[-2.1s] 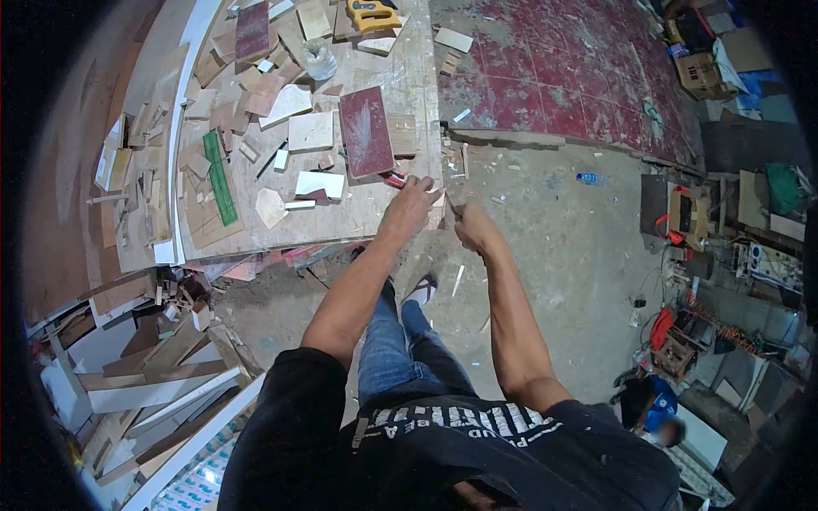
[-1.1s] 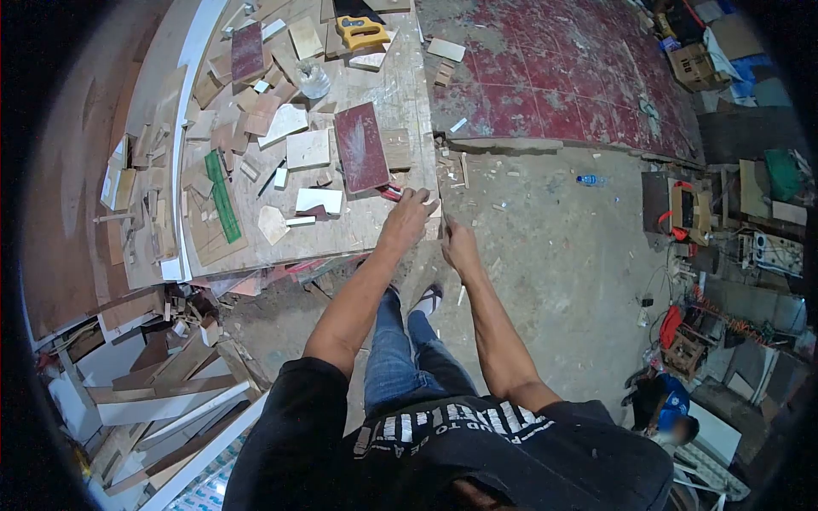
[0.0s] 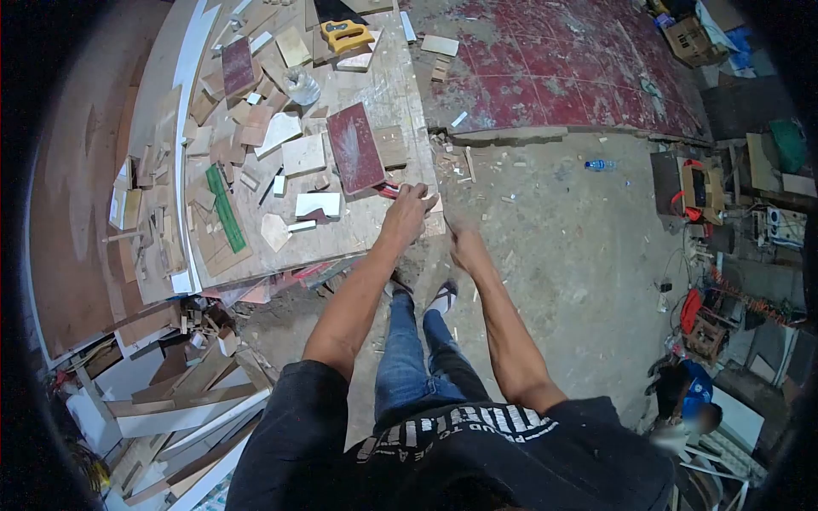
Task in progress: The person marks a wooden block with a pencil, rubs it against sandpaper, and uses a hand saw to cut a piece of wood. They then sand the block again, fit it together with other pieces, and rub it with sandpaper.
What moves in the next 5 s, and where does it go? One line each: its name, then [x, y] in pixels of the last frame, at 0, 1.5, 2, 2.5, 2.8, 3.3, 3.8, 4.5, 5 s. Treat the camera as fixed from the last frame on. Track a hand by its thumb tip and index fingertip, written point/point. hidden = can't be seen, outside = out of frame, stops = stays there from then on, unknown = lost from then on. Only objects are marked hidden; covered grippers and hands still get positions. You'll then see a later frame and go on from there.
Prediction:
small flat plywood piece: [432, 203] [332, 299] [316, 328] [242, 255] [223, 204] [238, 150] [228, 138] [257, 108] [254, 103]
white sanding block with maroon sandpaper: [317, 206] [317, 206] [310, 208] [301, 187] [254, 156] [291, 110] [311, 106] [327, 99] [306, 67]
metal file with black handle: [450, 227] [336, 86] [273, 72] stops
left hand: [423, 211]/[433, 197] [334, 307]/[333, 300] [313, 320]/[312, 319] [248, 246]/[252, 241] [224, 184]/[243, 182] [272, 135]/[253, 112] [245, 118]/[251, 111] [260, 80]/[265, 87] [257, 83]/[265, 95]
right hand: [452, 240]/[447, 231] [397, 107]/[384, 96] [315, 204]/[308, 190] [297, 208]/[298, 185] [242, 193]/[237, 162] [267, 131]/[272, 101] [274, 88]/[276, 78] [278, 62]/[285, 58] [277, 43]/[281, 37]

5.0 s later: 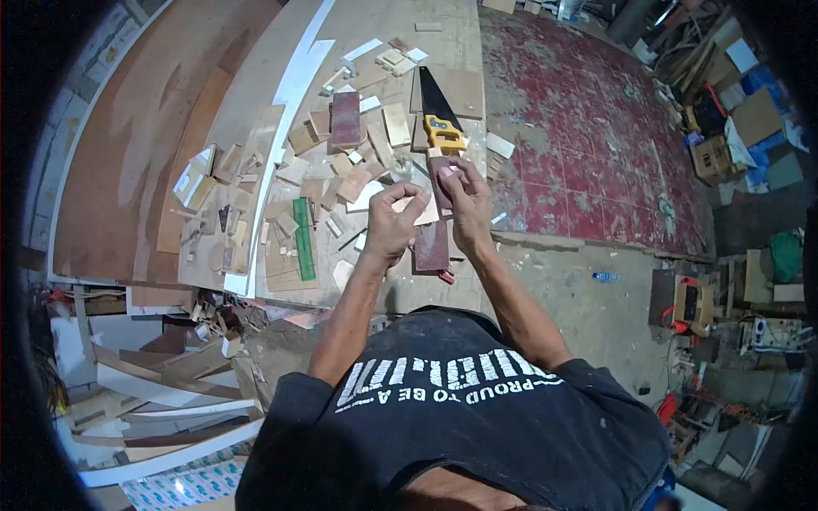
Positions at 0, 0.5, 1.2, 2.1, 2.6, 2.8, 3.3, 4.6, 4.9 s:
small flat plywood piece: [421, 210] [420, 211] [423, 212] [411, 215] [411, 206] [404, 200] [412, 199] [401, 208] [402, 214]
white sanding block with maroon sandpaper: [442, 184] [471, 180] [455, 214] [463, 190] [445, 214] [459, 208] [453, 184] [435, 198] [457, 219]
left hand: [428, 199]/[428, 207] [423, 198]/[422, 199] [434, 217]/[433, 205] [415, 209]/[416, 201] [424, 201]/[419, 196] [415, 191]/[415, 195] [429, 190]/[427, 192] [401, 192]/[423, 206] [385, 190]/[406, 208]
right hand: [446, 175]/[443, 164] [485, 161]/[469, 156] [457, 196]/[448, 195] [468, 175]/[459, 168] [454, 205]/[445, 190] [465, 201]/[459, 184] [454, 186]/[452, 168] [421, 218]/[421, 189] [441, 235]/[441, 207]

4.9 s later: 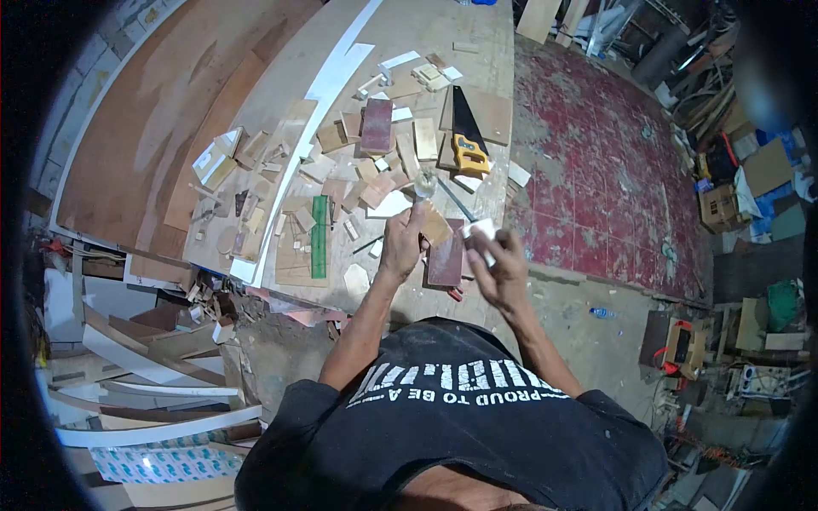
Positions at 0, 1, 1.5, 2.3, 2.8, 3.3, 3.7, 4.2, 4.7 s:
small flat plywood piece: [433, 226] [455, 223] [453, 223] [455, 222] [457, 210] [458, 203] [461, 219] [451, 213] [466, 216]
white sanding block with maroon sandpaper: [481, 239] [501, 174] [492, 200] [485, 164] [474, 193] [484, 206] [487, 202] [503, 213] [492, 225]
left hand: [420, 200]/[436, 221] [455, 226]/[456, 214] [451, 225]/[452, 206] [450, 223]/[448, 207] [454, 209]/[455, 198] [465, 210]/[462, 190] [479, 217]/[479, 209] [459, 218]/[456, 212] [474, 219]/[466, 186]
right hand: [469, 252]/[473, 225] [490, 172]/[507, 151] [477, 204]/[490, 179] [484, 163]/[488, 147] [475, 195]/[478, 176] [495, 196]/[480, 180] [492, 193]/[487, 175] [519, 199]/[501, 191] [512, 216]/[493, 203]

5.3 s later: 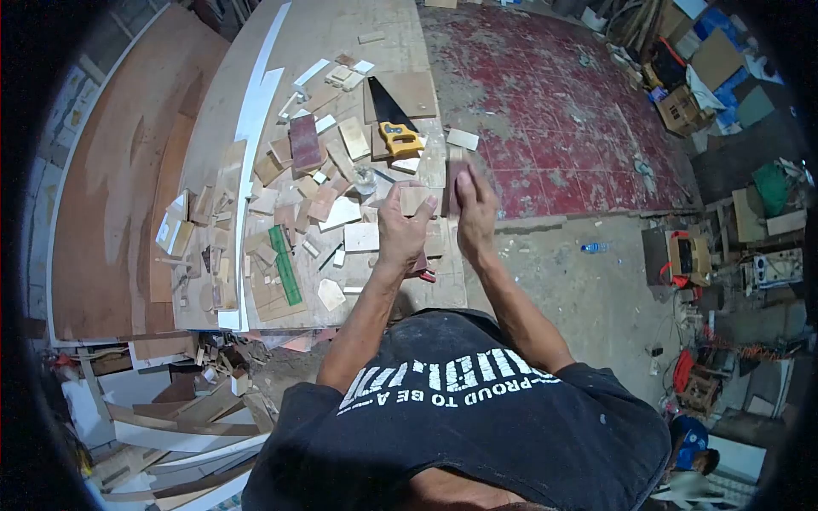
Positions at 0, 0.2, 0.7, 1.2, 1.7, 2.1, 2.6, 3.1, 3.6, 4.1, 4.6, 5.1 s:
small flat plywood piece: [419, 201] [427, 195] [405, 181] [395, 184] [410, 190] [398, 180] [398, 188] [394, 192] [391, 211] [404, 211] [386, 212] [377, 208]
white sanding block with maroon sandpaper: [460, 181] [466, 187] [473, 160] [453, 186] [444, 193] [437, 188] [429, 163] [411, 177] [449, 190] [417, 185] [408, 197] [411, 194]
left hand: [430, 198]/[423, 189] [441, 191]/[432, 183] [424, 180]/[417, 170] [410, 175]/[407, 171] [416, 185]/[411, 183] [412, 186]/[403, 176] [408, 190]/[410, 180] [398, 187]/[409, 183] [402, 204]/[384, 181] [413, 215]/[418, 208] [394, 207]/[394, 203] [386, 204]/[386, 200]
right hand: [462, 176]/[461, 158] [471, 169]/[473, 149] [492, 141]/[475, 136] [467, 165]/[448, 168] [448, 168]/[435, 168] [435, 173]/[427, 170] [424, 157]/[425, 135] [409, 191]/[406, 163] [447, 174]/[438, 164] [413, 175]/[406, 177] [404, 182]/[398, 184] [406, 175]/[397, 183]

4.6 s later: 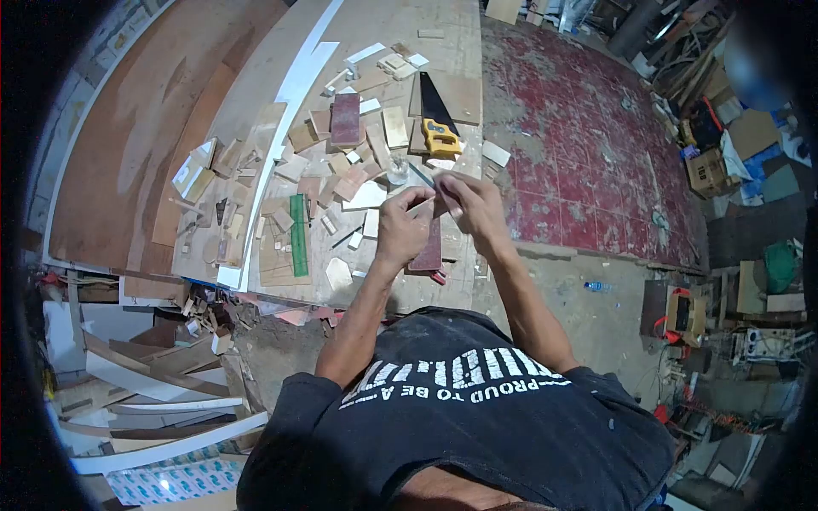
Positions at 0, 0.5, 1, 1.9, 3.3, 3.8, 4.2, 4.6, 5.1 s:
small flat plywood piece: [423, 204] [415, 199] [422, 199] [433, 206] [410, 192] [377, 254] [310, 307] [299, 306] [297, 327]
white sanding block with maroon sandpaper: [449, 195] [452, 193] [439, 178] [447, 180] [460, 221] [400, 224] [367, 271] [373, 267] [373, 267]
left hand: [432, 202]/[433, 199] [424, 197]/[425, 193] [435, 202]/[435, 196] [436, 204]/[441, 197] [397, 187]/[407, 189] [369, 240]/[384, 244] [310, 311]/[304, 294] [294, 315]/[291, 300] [292, 327]/[286, 318]
right hand: [450, 180]/[441, 181] [452, 173]/[440, 180] [444, 173]/[435, 176] [450, 175]/[445, 163] [454, 219]/[461, 194] [390, 226]/[388, 207] [361, 278]/[366, 265] [282, 306]/[276, 300] [211, 443]/[205, 429]

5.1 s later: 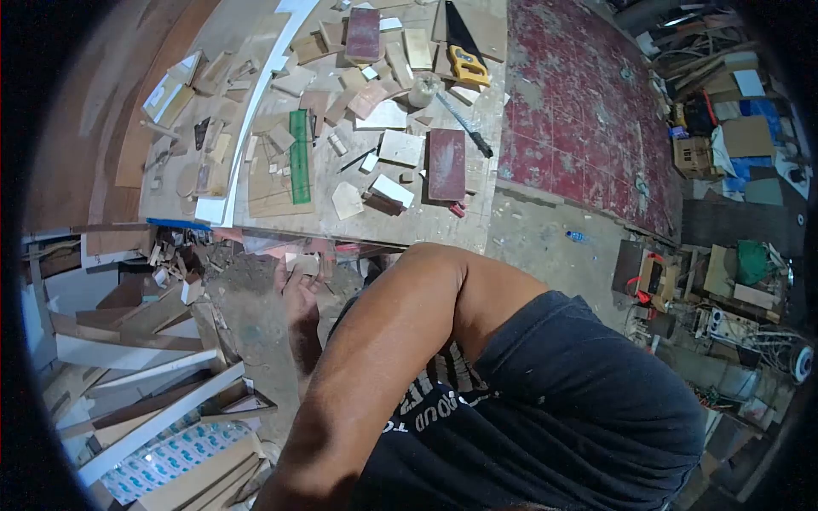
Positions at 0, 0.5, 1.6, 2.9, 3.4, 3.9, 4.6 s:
small flat plywood piece: [303, 264] [307, 252] [509, 240] [401, 156] [419, 170] [428, 220] [428, 215]
small wooden block assembly: [280, 137] [280, 137] [280, 137] [383, 173] [399, 183] [422, 230] [421, 217]
left hand: [299, 264]/[288, 254] [299, 260]/[294, 252] [290, 163]/[276, 162] [384, 163]/[392, 131] [392, 172]/[415, 149] [418, 220]/[427, 205] [294, 197]/[281, 183]
right hand: [268, 466]/[244, 443] [270, 435]/[263, 420] [503, 246]/[512, 227] [411, 173]/[408, 127] [421, 207]/[423, 144] [434, 249]/[432, 203] [420, 237]/[430, 209]

